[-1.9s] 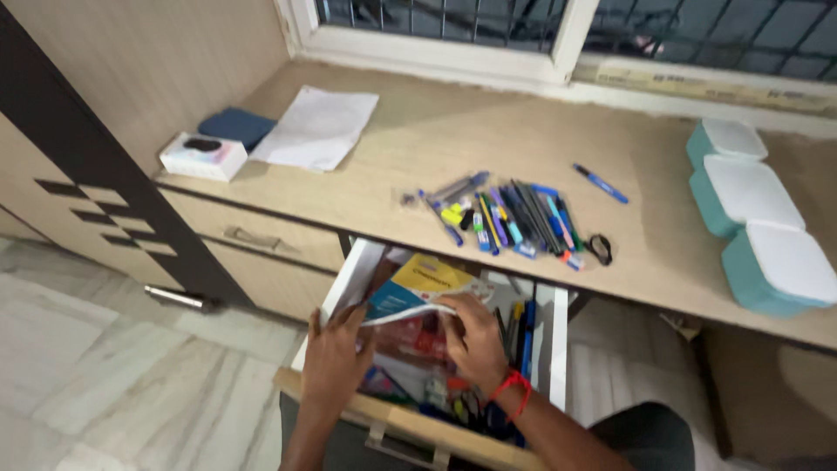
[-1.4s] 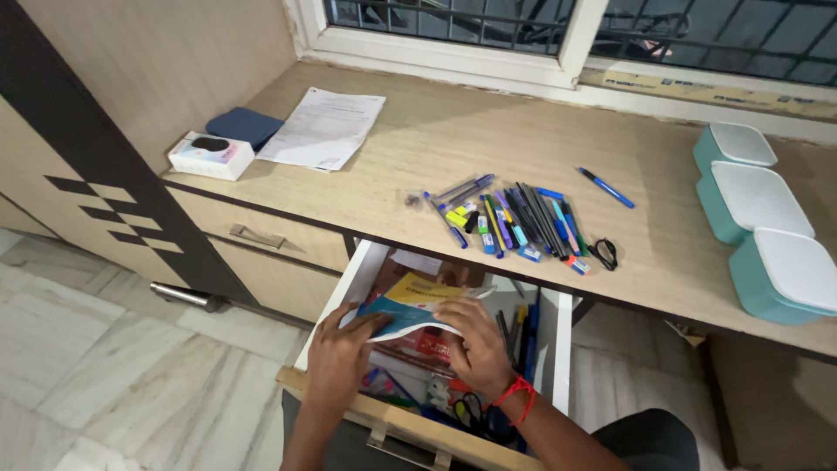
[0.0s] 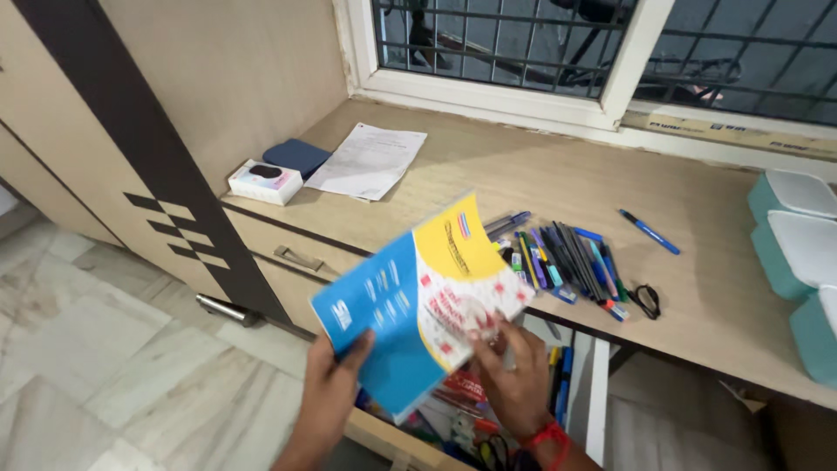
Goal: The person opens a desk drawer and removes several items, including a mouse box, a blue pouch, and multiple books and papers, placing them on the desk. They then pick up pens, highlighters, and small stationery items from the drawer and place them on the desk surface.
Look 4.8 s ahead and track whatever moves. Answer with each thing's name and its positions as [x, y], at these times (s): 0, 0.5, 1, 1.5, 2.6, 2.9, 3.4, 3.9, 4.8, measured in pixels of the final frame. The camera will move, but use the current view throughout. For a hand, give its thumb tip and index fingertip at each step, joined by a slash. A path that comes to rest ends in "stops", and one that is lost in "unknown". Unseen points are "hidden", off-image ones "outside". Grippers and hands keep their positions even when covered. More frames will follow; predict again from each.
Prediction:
yellow and blue chemistry book: [421, 304] [363, 172] [380, 139] [376, 144] [374, 164] stops
red and brown health insurance booklet: [460, 390] [460, 390] [460, 390] [460, 390] [460, 390] [460, 390] [453, 348] [449, 340] [452, 317]
left hand: [369, 333]/[372, 321] [351, 226]/[347, 213] [369, 181]/[358, 164] [357, 179]/[350, 170] [392, 232]/[383, 206] [433, 336]/[432, 330] [417, 368]/[422, 361] [404, 354]/[417, 342] [403, 322]/[384, 299]
right hand: [486, 357]/[471, 336] [457, 397]/[448, 375] [459, 392]/[454, 379] [458, 394]/[455, 388] [458, 395]/[456, 379] [460, 419]/[465, 382] [460, 418]/[464, 389] [460, 400]/[469, 398] [481, 349]/[481, 345]

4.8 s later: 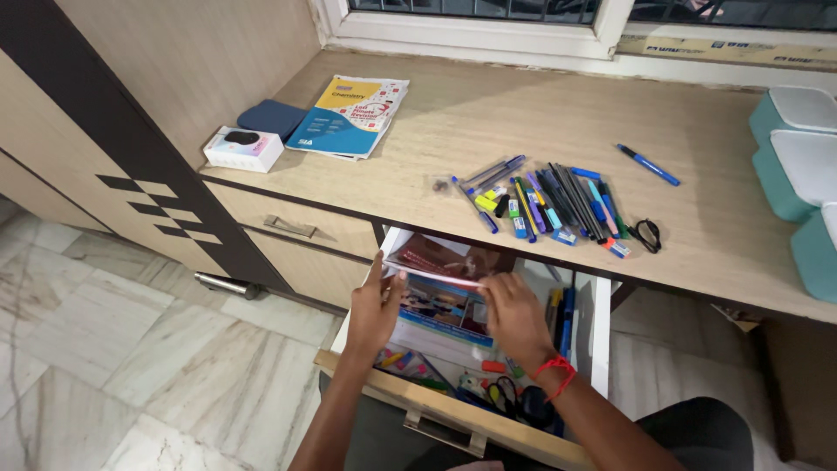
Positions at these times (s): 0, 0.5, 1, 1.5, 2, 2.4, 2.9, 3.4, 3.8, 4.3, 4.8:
red and brown health insurance booklet: [449, 264] [442, 293] [403, 311] [327, 308] [338, 126] [348, 114] stops
left hand: [403, 275]/[381, 253] [397, 285]/[399, 285] [347, 295]/[349, 276] [235, 300]/[227, 276] [295, 154]/[275, 150] [309, 129]/[289, 127] [308, 136]/[291, 128] [312, 133]/[301, 140] [312, 141]/[294, 136] [341, 165]/[320, 153] [403, 243]/[406, 233]
right hand: [484, 294]/[484, 290] [442, 351]/[439, 341] [457, 365]/[455, 342] [449, 350]/[463, 342] [448, 351]/[462, 344] [447, 345]/[461, 344] [456, 341]/[457, 337] [452, 340]/[455, 323] [459, 335]/[465, 293] [466, 344]/[481, 289] [478, 345]/[492, 305]

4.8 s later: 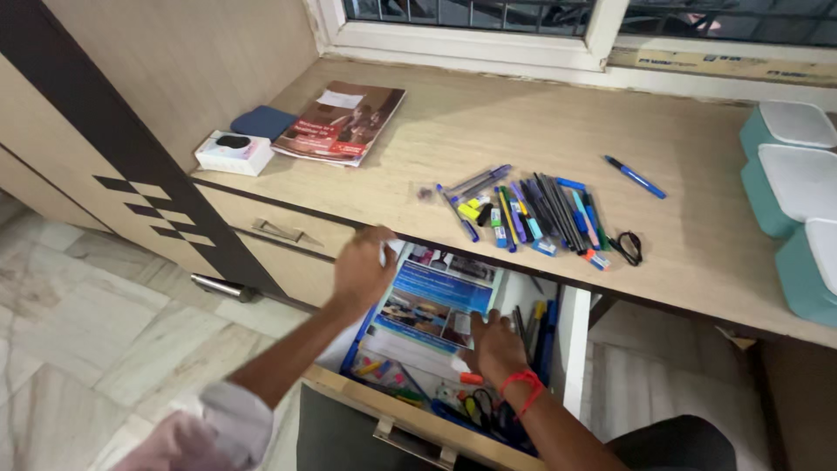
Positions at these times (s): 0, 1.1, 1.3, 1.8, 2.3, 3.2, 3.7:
blue brochure with photos: [438, 296] [448, 281] [444, 278] [427, 288] [349, 295] [305, 180] [324, 136]
left hand: [385, 251]/[389, 241] [410, 276]/[402, 273] [404, 254]/[394, 257] [394, 261]/[387, 255] [286, 264]/[298, 282] [269, 230]/[272, 212] [298, 174]/[299, 170]
right hand: [460, 354]/[475, 313] [490, 319]/[491, 299] [492, 308]/[492, 293] [438, 344]/[430, 330] [429, 348]/[431, 338] [432, 350]/[440, 354] [435, 353]/[446, 352]

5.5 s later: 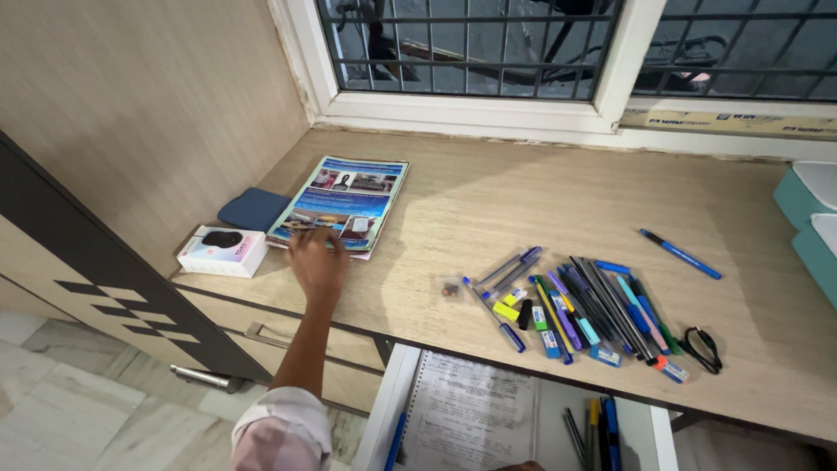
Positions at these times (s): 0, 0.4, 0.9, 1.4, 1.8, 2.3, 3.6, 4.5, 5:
spiral-bound printed papers: [468, 419] [468, 419] [468, 419] [468, 419] [468, 419] [468, 419] [479, 434] [491, 434] [482, 441]
left hand: [331, 239]/[332, 235] [336, 240]/[336, 236] [355, 290]/[323, 276] [450, 425]/[445, 413] [445, 431]/[422, 400] [449, 416]/[424, 392] [443, 415]/[423, 398] [453, 424]/[445, 378] [428, 442]/[433, 410]

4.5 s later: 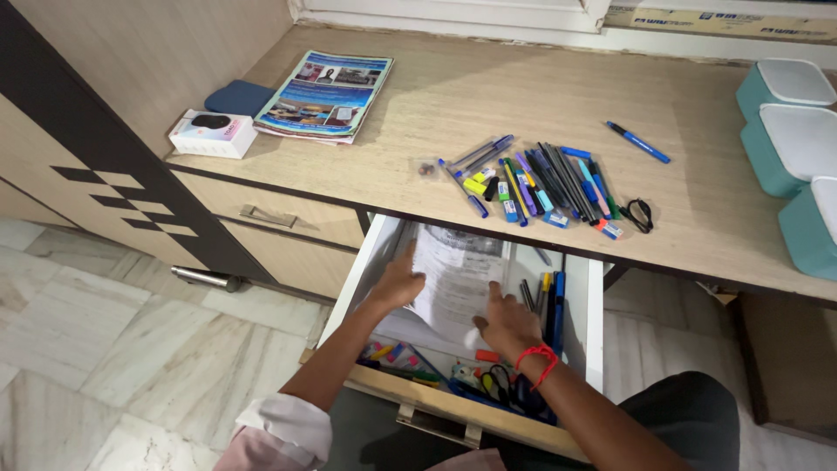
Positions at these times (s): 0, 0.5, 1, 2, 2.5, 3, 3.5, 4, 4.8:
spiral-bound printed papers: [455, 281] [447, 280] [378, 297] [339, 97] [341, 94] [324, 83] [326, 72] [328, 84] [328, 84]
left hand: [424, 273]/[419, 241] [400, 276]/[407, 258] [308, 284]/[321, 246] [282, 90]/[284, 90] [316, 145]/[301, 133] [286, 124]/[270, 117] [282, 122]/[258, 110] [304, 143]/[299, 135] [429, 264]/[432, 259]
right hand: [474, 319]/[495, 283] [473, 289]/[502, 268] [468, 293]/[479, 300] [456, 324]/[465, 318] [452, 324]/[462, 317] [452, 327]/[462, 322] [465, 327]/[469, 318] [476, 322]/[491, 313] [486, 325]/[506, 319]

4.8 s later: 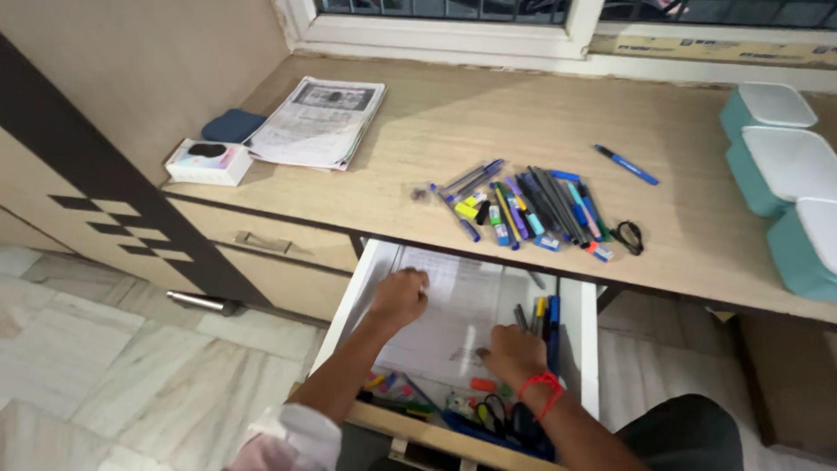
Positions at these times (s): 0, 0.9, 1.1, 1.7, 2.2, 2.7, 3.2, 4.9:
white printed paper sheets: [442, 314] [444, 312] [444, 308] [442, 312] [437, 310] [399, 344] [330, 236] [318, 100]
left hand: [420, 291]/[422, 285] [423, 294]/[412, 286] [423, 299]/[404, 286] [420, 286]/[410, 286] [414, 293]/[413, 281] [366, 314]/[358, 288] [283, 237]/[281, 214] [313, 119]/[308, 106]
right hand: [477, 353]/[497, 346] [473, 350]/[500, 351] [473, 350]/[501, 349] [471, 346]/[503, 354] [472, 317]/[502, 330] [462, 311]/[478, 301] [461, 334]/[471, 319] unknown

